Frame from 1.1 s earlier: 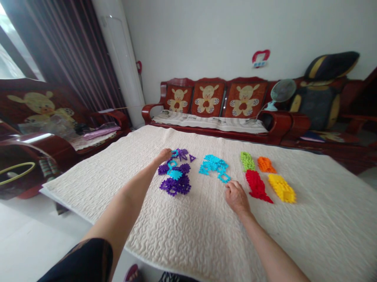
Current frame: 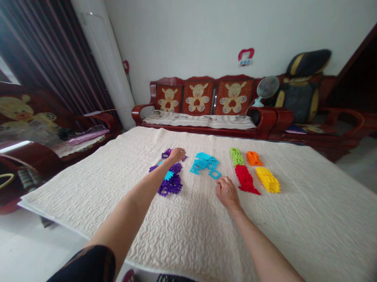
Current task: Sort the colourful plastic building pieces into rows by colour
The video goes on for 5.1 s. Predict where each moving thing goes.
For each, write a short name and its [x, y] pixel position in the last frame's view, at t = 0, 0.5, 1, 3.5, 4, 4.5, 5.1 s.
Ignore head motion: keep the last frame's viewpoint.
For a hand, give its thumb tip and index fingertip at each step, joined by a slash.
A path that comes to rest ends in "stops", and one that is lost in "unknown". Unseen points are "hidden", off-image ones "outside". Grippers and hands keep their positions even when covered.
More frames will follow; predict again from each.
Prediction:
cyan toothed frame piece: [161, 163] [162, 166] [159, 154] hidden hidden hidden hidden
left hand: [183, 154]/[184, 158] [165, 163]/[164, 163] [159, 154]/[158, 154] [192, 159]/[190, 153] [170, 169]/[168, 168] unknown

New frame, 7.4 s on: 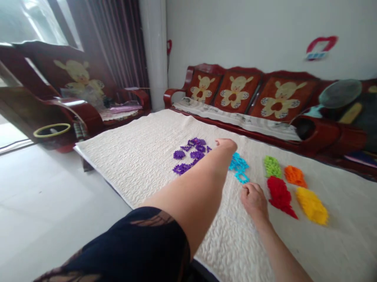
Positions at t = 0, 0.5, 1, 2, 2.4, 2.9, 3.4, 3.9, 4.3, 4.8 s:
red toothed building piece: hidden hidden hidden hidden hidden [194, 136] [190, 138] [225, 178] [224, 179] [256, 196]
bunch of purple building pieces: [184, 168] [184, 168] [184, 168] [187, 152] stops

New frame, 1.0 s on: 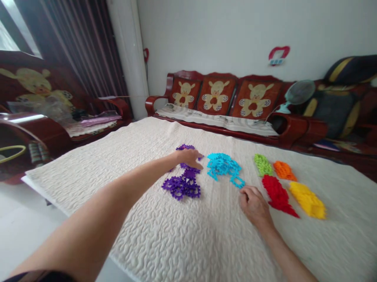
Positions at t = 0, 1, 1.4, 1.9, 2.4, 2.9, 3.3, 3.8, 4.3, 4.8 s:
red toothed building piece: hidden hidden hidden [181, 143] [178, 145] [221, 185] [221, 186] [256, 201] [254, 213] [253, 216]
bunch of purple building pieces: [182, 186] [177, 162] stops
left hand: [201, 176]/[203, 162] [199, 168]/[195, 165] unknown
right hand: [244, 194]/[240, 192] [245, 194]/[240, 192] [245, 194]/[240, 192] [245, 194]/[240, 192] [245, 194]/[240, 192] [245, 201]/[236, 193] [226, 194]/[224, 187] [262, 208]/[256, 202] [261, 221]/[250, 205] [256, 215]/[249, 215]

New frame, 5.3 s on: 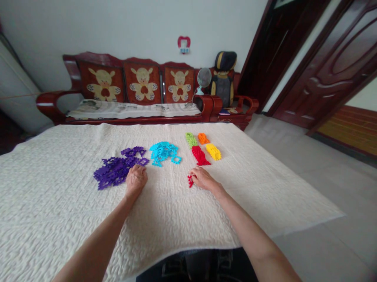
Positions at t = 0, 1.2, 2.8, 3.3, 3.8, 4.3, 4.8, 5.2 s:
red toothed building piece: [191, 180] [205, 163] stops
right hand: [194, 177]/[190, 177] [206, 162]/[204, 160] [180, 159]/[177, 153] [169, 152]/[172, 145] [172, 148]/[173, 143] stops

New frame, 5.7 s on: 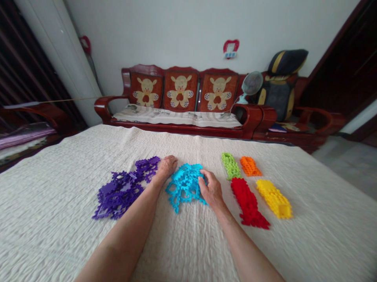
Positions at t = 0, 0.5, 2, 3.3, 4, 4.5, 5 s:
small cyan square piece: hidden hidden [199, 177] [205, 160] stops
left hand: [176, 162]/[178, 164] [173, 160]/[175, 162] [165, 172]/[172, 168] stops
right hand: [201, 177]/[200, 171] [202, 177]/[200, 172] [206, 181]/[201, 174] [209, 163]/[210, 157] [209, 166]/[207, 161] stops

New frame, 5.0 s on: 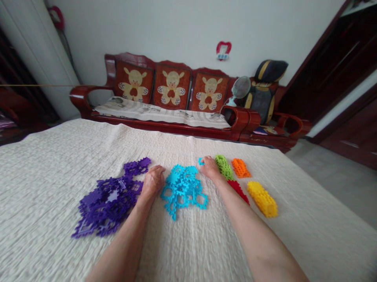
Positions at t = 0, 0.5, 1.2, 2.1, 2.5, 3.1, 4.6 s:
solid cyan square tile: [191, 170] [191, 170] [201, 171] [201, 160] stops
right hand: [206, 166]/[201, 163] [203, 169]/[196, 164] [203, 175]/[200, 165] [207, 163]/[200, 156] [204, 169]/[198, 159] [191, 180]/[190, 172] [198, 180]/[196, 172]

